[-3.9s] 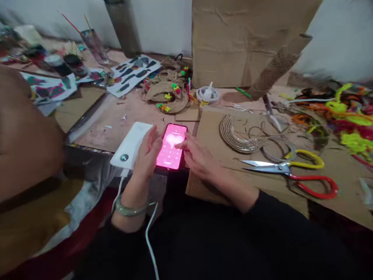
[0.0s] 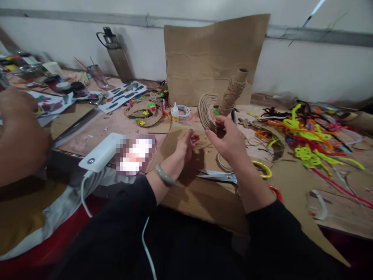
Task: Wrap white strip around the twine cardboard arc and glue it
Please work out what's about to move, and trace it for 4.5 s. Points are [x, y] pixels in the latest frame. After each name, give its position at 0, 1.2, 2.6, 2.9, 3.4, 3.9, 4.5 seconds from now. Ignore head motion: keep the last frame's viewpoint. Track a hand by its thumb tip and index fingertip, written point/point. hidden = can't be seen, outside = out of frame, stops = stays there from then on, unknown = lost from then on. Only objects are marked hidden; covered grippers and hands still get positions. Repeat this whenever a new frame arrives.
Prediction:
twine-covered cardboard arc: [205, 114] [194, 122] [193, 119] [193, 120] [196, 120] [196, 119] [196, 116]
left hand: [193, 129]/[195, 132] [205, 132]/[205, 130] [206, 134]/[204, 131] [206, 134]/[204, 131] [208, 137]/[206, 134] stops
right hand: [209, 132]/[213, 120] [215, 132]/[209, 132] [213, 137]/[211, 141] [212, 138]/[211, 141] [209, 140]/[208, 144] stops

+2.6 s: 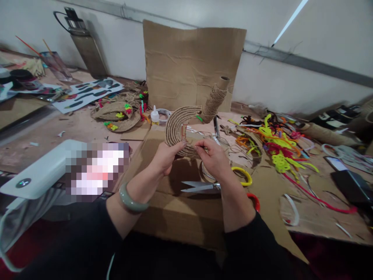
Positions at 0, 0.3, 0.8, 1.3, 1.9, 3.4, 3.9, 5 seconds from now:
twine-covered cardboard arc: [174, 126] [173, 127] [176, 126] [177, 126] [176, 122] [175, 122] [173, 118] [169, 115]
right hand: [196, 146]/[193, 150] [195, 147]/[194, 150] [191, 149]/[191, 154] [192, 147]/[190, 152] [191, 147]/[190, 153] [232, 199]/[219, 179] [238, 199]/[221, 182] [217, 196]/[216, 179]

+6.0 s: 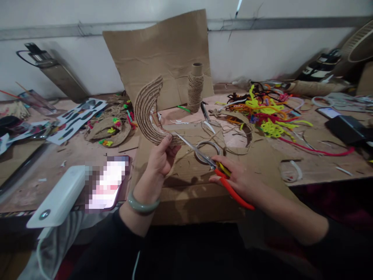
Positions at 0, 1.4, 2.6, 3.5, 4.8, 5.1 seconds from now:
twine-covered cardboard arc: [142, 113] [146, 113] [148, 114] [144, 110] [146, 114] [156, 117]
scissors with red and yellow handles: [212, 163] [217, 164] [216, 165] [211, 171] [196, 173] [196, 173]
left hand: [173, 134]/[168, 133] [175, 136]/[171, 135] [176, 136]/[172, 135] [176, 137]/[171, 137] [177, 134]/[173, 132] [179, 135]/[177, 134]
right hand: [209, 176]/[208, 161] [215, 177]/[212, 162] [214, 176]/[211, 163] [218, 182]/[213, 168] [181, 130]/[183, 137] [181, 137]/[182, 141]

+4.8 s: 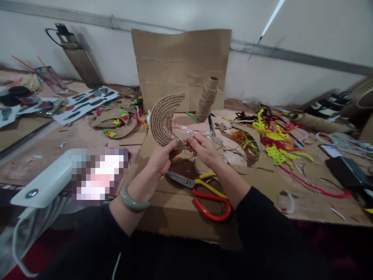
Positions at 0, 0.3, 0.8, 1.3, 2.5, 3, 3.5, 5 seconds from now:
twine-covered cardboard arc: [159, 117] [167, 121] [169, 126] [185, 138] [184, 139] [183, 139] [184, 142] [184, 142]
thin roll of white tape: [203, 166] [203, 166] [203, 166] [203, 166] [207, 153] [212, 153] [214, 158] [189, 140]
left hand: [182, 141]/[178, 138] [184, 142]/[182, 141] [173, 135]/[172, 136] [176, 142]/[174, 138] [175, 142]/[175, 137] [173, 142]/[173, 132] unknown
right hand: [186, 138]/[186, 145] [185, 144]/[185, 148] [188, 143]/[188, 150] [206, 155]/[202, 156] [203, 142]/[198, 143] [199, 144]/[201, 145] [197, 154]/[199, 153] [197, 142]/[196, 143]

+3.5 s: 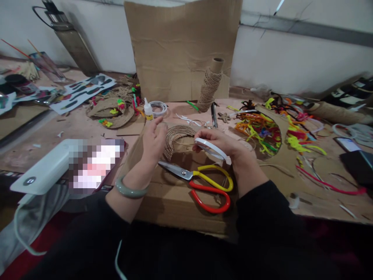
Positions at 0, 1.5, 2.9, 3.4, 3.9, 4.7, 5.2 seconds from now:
twine-covered cardboard arc: [175, 131] [175, 131] [175, 131] [175, 131] [174, 120] [150, 92] [176, 102]
thin roll of white tape: [211, 149] [182, 128] [185, 122] [204, 125] [206, 118] [184, 139] [188, 141]
right hand: [194, 144]/[197, 143] [194, 131]/[193, 133] [200, 123]/[197, 123] [199, 131]/[198, 129] [203, 126]/[204, 124] [186, 146]/[185, 145] [210, 112]/[206, 115]

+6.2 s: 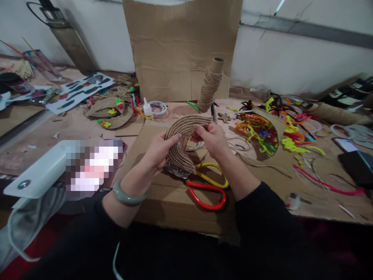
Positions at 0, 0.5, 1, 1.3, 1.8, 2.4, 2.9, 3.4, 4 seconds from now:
twine-covered cardboard arc: [178, 130] [177, 131] [177, 132] [177, 132] [178, 133] [184, 135] [180, 143] [169, 144] [169, 144]
left hand: [185, 135]/[183, 132] [185, 135]/[182, 135] [186, 136]/[183, 135] [186, 136]/[185, 134] [186, 138]/[185, 136] [175, 131]/[168, 121] [80, 192]/[57, 177] [57, 186]/[40, 172] [34, 187]/[34, 164]
right hand: [192, 123]/[193, 131] [197, 119]/[194, 131] [206, 113]/[198, 127] [210, 111]/[199, 127] [210, 112]/[202, 127] [201, 123]/[201, 126] [197, 130]/[198, 128] [155, 152]/[156, 148] [112, 178]/[97, 178]

